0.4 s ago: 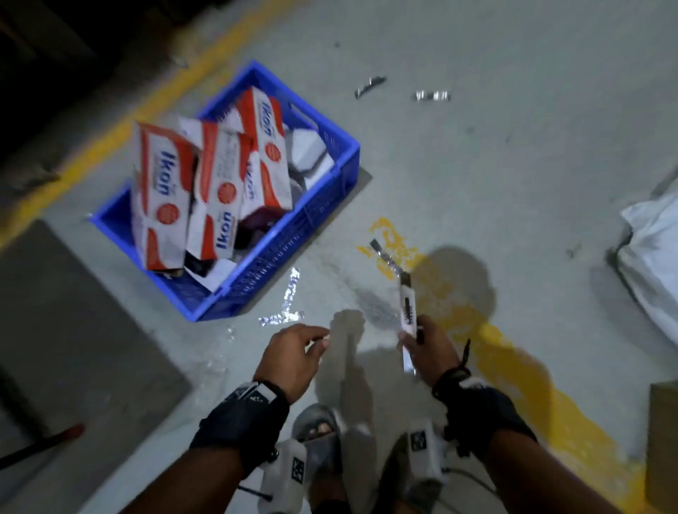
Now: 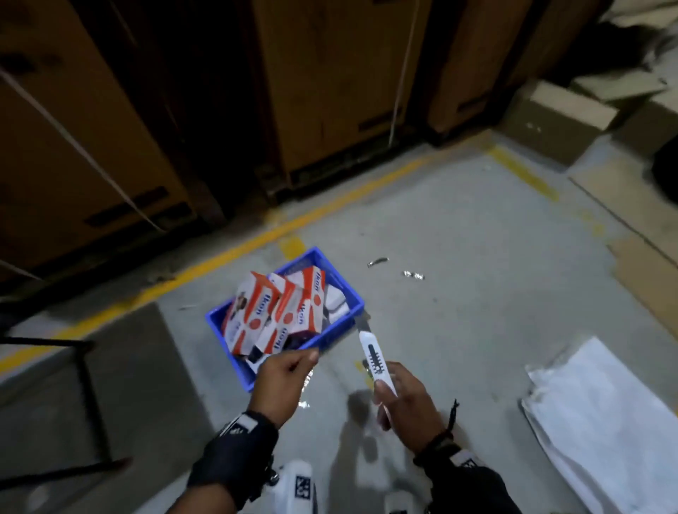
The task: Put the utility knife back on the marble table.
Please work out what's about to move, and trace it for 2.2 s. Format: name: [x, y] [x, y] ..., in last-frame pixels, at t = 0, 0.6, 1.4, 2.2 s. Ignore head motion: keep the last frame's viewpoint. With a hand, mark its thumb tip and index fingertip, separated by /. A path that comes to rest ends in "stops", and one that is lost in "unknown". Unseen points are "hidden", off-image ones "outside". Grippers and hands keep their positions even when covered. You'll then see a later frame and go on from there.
white utility knife: [377, 368] outside outside outside
left hand: [320, 353]/[319, 370] [34, 456]/[42, 491] outside outside
right hand: [376, 383]/[372, 382] outside outside outside

